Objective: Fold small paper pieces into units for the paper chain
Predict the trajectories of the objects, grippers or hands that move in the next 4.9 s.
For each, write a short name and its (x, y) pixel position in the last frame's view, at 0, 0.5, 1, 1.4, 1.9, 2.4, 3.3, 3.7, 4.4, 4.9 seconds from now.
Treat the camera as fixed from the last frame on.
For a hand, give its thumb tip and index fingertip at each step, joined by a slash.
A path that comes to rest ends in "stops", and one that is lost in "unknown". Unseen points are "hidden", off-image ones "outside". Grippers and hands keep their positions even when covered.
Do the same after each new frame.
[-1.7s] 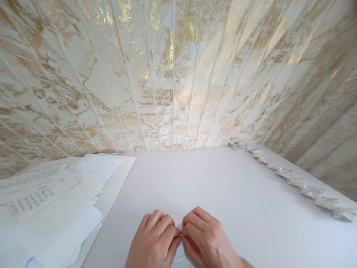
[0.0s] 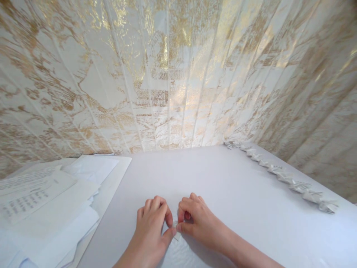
small folded paper unit: (176, 232) (176, 229) (182, 222) (178, 229) (180, 229) (180, 232) (180, 229) (180, 227) (178, 232) (179, 223)
left hand: (168, 229)/(171, 229) (169, 229)/(175, 225) (173, 222)/(177, 225) (175, 229)/(174, 234) (172, 233)/(174, 240) (173, 231)/(175, 238) (177, 226)/(175, 234) (177, 228)/(180, 223) (170, 235)/(174, 236) (168, 225)/(173, 223)
right hand: (181, 226)/(182, 227) (181, 228)/(180, 225) (184, 224)/(184, 232) (179, 230)/(182, 239) (184, 230)/(185, 237) (184, 233)/(185, 238) (184, 227)/(186, 227) (186, 228)/(182, 221) (183, 227)/(184, 235) (192, 223)/(190, 228)

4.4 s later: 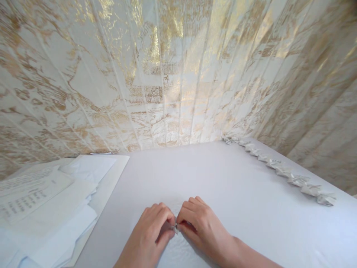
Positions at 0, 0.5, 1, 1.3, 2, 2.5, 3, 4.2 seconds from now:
small folded paper unit: (175, 227) (176, 218) (176, 219) (175, 221) (175, 227) (174, 222) (178, 215) (175, 222)
left hand: (167, 230)/(170, 231) (165, 220)/(169, 219) (169, 223)/(167, 231) (168, 221)/(169, 230) (172, 232)/(177, 226) (172, 224)/(172, 227) (173, 219)/(173, 215) (166, 223)/(172, 217)
right hand: (179, 222)/(180, 230) (189, 218)/(186, 223) (187, 216)/(189, 223) (185, 220)/(181, 229) (179, 224)/(184, 239) (179, 226)/(179, 228) (186, 212)/(180, 218) (185, 220)/(177, 216)

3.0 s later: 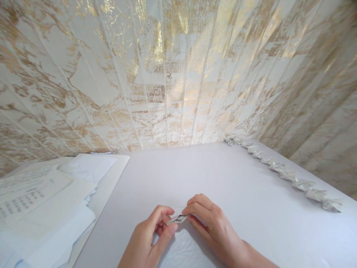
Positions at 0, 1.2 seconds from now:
small folded paper unit: (180, 219) (176, 226)
left hand: (174, 224)/(174, 219) (167, 227)/(173, 221)
right hand: (188, 216)/(181, 222) (186, 224)/(179, 220)

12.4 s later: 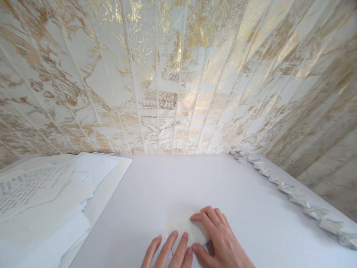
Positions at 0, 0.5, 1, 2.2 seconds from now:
right hand: (199, 244)/(191, 225) (219, 238)/(199, 225) outside/(193, 226) (211, 244)/(200, 211)

